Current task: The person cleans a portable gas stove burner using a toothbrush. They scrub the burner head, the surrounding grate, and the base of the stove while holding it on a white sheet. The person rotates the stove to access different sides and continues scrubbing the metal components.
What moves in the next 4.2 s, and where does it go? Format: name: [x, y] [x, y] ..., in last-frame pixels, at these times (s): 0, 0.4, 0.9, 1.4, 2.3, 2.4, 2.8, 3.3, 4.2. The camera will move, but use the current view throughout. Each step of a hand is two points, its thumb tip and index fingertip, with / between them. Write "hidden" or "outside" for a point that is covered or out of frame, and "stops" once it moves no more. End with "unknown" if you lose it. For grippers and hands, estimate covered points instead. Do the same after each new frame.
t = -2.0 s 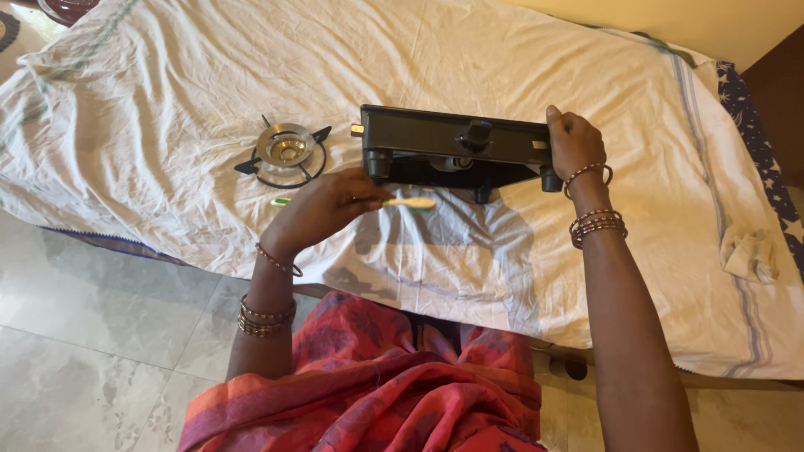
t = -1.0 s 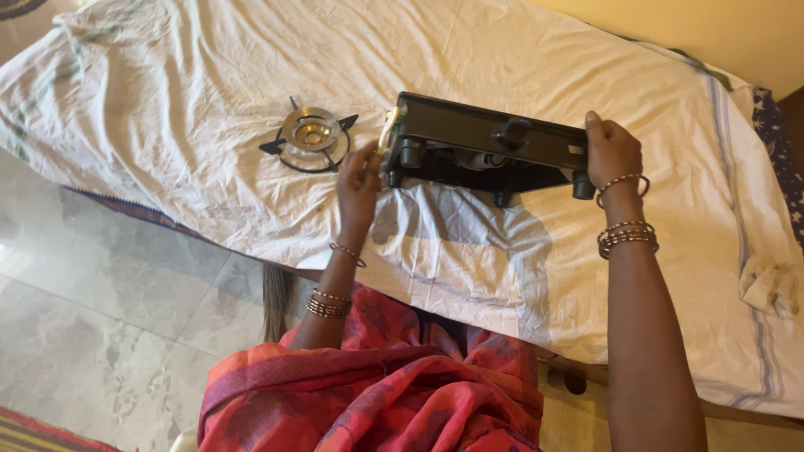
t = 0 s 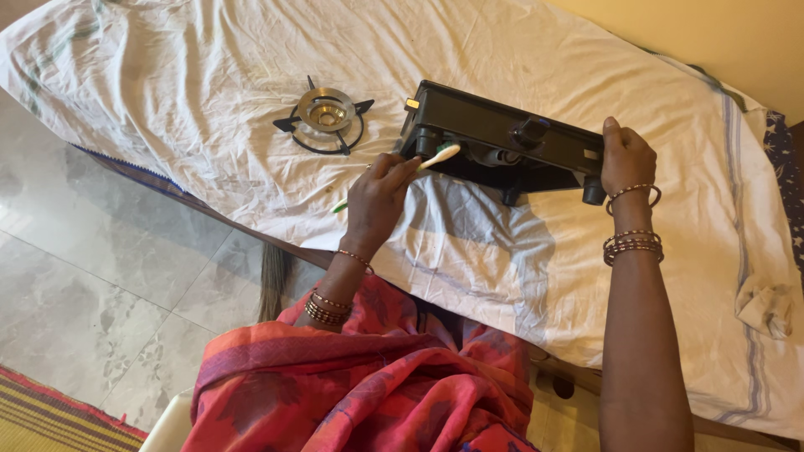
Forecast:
green and white toothbrush: [400, 177] [403, 194] [417, 160] [456, 143] [512, 179] [512, 171] [540, 188] [529, 87] [533, 95]
left hand: [416, 173]/[418, 158] [419, 186]/[421, 185] [436, 145]/[451, 133] [485, 139]/[488, 139] [535, 179]/[550, 166] [534, 170]/[540, 163] [564, 186]/[575, 170] [539, 60]/[542, 78] [548, 82]/[540, 84]
right hand: [610, 120]/[607, 155] [609, 121]/[605, 157] [607, 123]/[603, 155] [605, 123]/[599, 152] [604, 122]/[599, 152] [605, 124]/[599, 154] [607, 126]/[601, 154] [611, 127]/[601, 152] [521, 120]/[531, 113]

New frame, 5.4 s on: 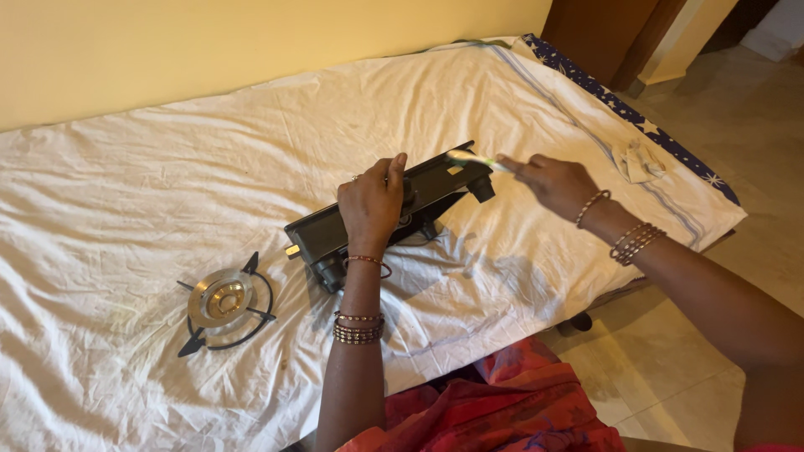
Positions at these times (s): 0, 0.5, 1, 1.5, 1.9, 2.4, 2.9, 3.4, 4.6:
green and white toothbrush: [505, 168] [526, 169] [489, 194] [503, 190] [520, 197] [526, 179] [528, 186] [454, 232] [556, 177]
right hand: [522, 179]/[497, 159] [536, 186]/[522, 162] [512, 203]/[488, 181] [525, 203]/[502, 180] [540, 211]/[516, 189] [559, 177]/[521, 175] [553, 194]/[528, 180] [454, 235]/[464, 209] [569, 177]/[550, 157]

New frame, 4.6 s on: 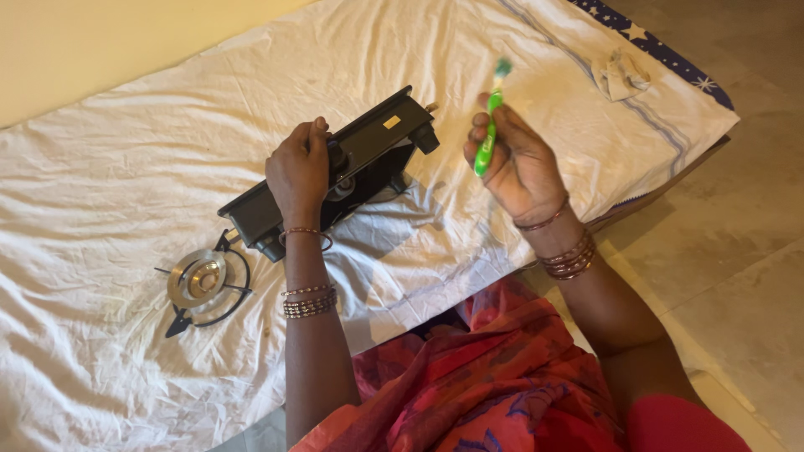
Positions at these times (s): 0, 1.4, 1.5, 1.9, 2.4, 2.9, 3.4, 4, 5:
black portable gas stove: [334, 176] [338, 171] [339, 172] [334, 175] [337, 175] [339, 173] [338, 169] [351, 181] [331, 191]
green and white toothbrush: [491, 119] [396, 196] [395, 197] [400, 185] [446, 166] [446, 165] [439, 200] [442, 165] [395, 144]
left hand: [320, 120]/[320, 131] [318, 115]/[320, 127] [318, 116]/[320, 129] [316, 117]/[319, 130] [315, 118]/[319, 130] [315, 117]/[317, 129] [316, 115]/[319, 128] [321, 123]/[318, 147] [305, 253]/[241, 265]
right hand: [502, 118]/[483, 97] [402, 194]/[385, 178] [403, 208]/[380, 183] [399, 202]/[400, 181] [447, 173]/[446, 161] [458, 172]/[450, 156] [451, 206]/[442, 193] [432, 156]/[427, 117] [416, 148]/[385, 113]

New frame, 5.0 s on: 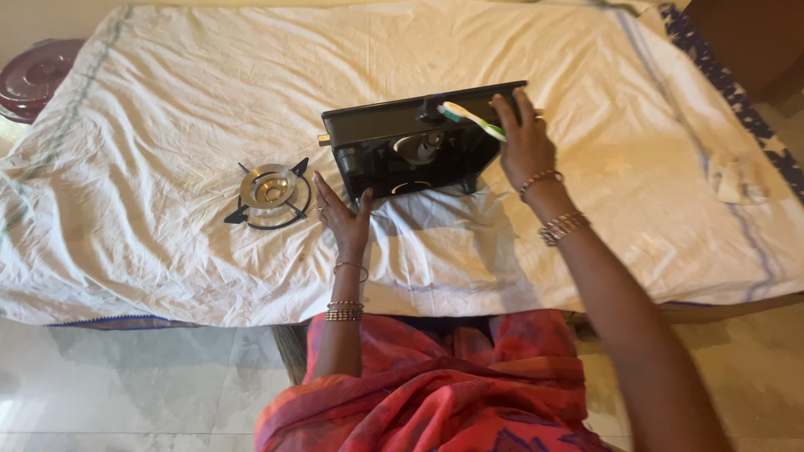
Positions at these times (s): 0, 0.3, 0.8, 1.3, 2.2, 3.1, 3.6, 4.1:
black portable gas stove: [421, 144] [435, 156] [420, 139] [427, 202] [420, 201] [424, 190] stops
green and white toothbrush: [492, 131] [510, 148] [496, 112] [482, 105] [487, 167] [553, 254] [488, 279] [437, 291]
left hand: [370, 190]/[316, 174] [368, 188]/[331, 163] [346, 171]/[335, 166] [354, 206]/[351, 219] [357, 207]/[349, 233] [398, 269]/[363, 264] [488, 296]/[486, 275] [436, 301]/[433, 286]
right hand: [509, 143]/[498, 99] [522, 158]/[517, 108] [510, 124]/[498, 72] [497, 132]/[496, 114] [487, 179]/[485, 163] [552, 265]/[550, 234] [499, 295]/[490, 279] [530, 263]/[527, 238]

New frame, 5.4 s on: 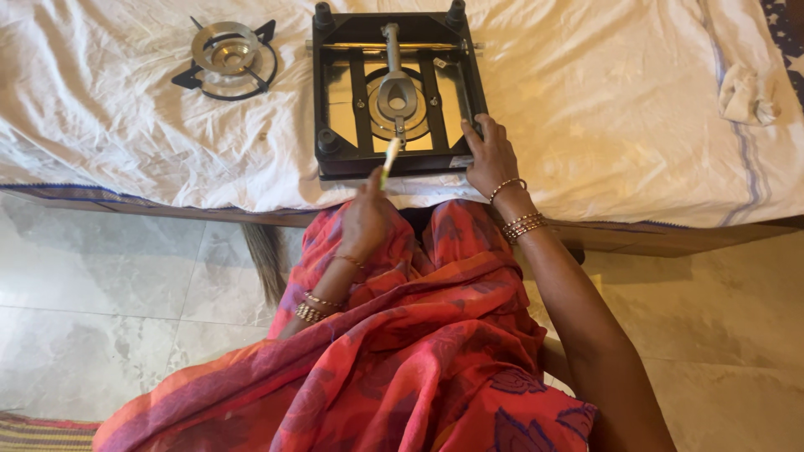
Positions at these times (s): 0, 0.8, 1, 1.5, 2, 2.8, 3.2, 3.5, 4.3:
green and white toothbrush: [382, 183] [355, 187] [361, 186] [394, 185] [333, 188] [330, 180] [390, 184] [393, 187] [413, 184]
left hand: [381, 196]/[379, 165] [362, 202]/[353, 164] [368, 211]/[360, 164] [397, 199]/[398, 161] [342, 209]/[332, 166] [336, 196]/[330, 156] [391, 199]/[392, 160] [393, 203]/[396, 164] [410, 201]/[421, 163]
right hand: [479, 161]/[464, 121] [455, 164]/[444, 127] [454, 170]/[445, 129] [455, 172]/[445, 130] [451, 171]/[444, 130] [454, 169]/[444, 129] [454, 170]/[445, 130] [455, 170]/[446, 129] [488, 153]/[474, 116]

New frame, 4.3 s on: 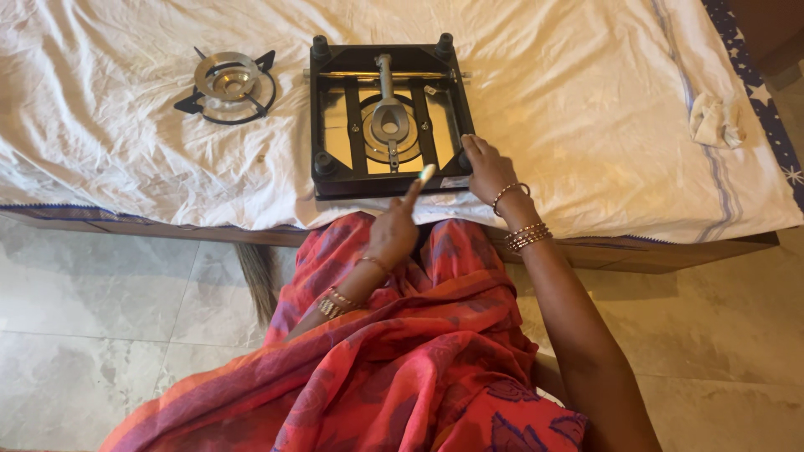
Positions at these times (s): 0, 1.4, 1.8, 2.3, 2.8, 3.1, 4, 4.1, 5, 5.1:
green and white toothbrush: [408, 201] [427, 195] [432, 184] [384, 195] [332, 200] [334, 193] [299, 188] [296, 172] [344, 200] [365, 205]
left hand: [405, 217]/[416, 181] [421, 217]/[436, 176] [429, 195]/[443, 163] [387, 213]/[392, 175] [344, 224]/[334, 178] [337, 211]/[338, 168] [301, 204]/[303, 169] [295, 185]/[303, 152] [350, 211]/[349, 179] [369, 215]/[371, 183]

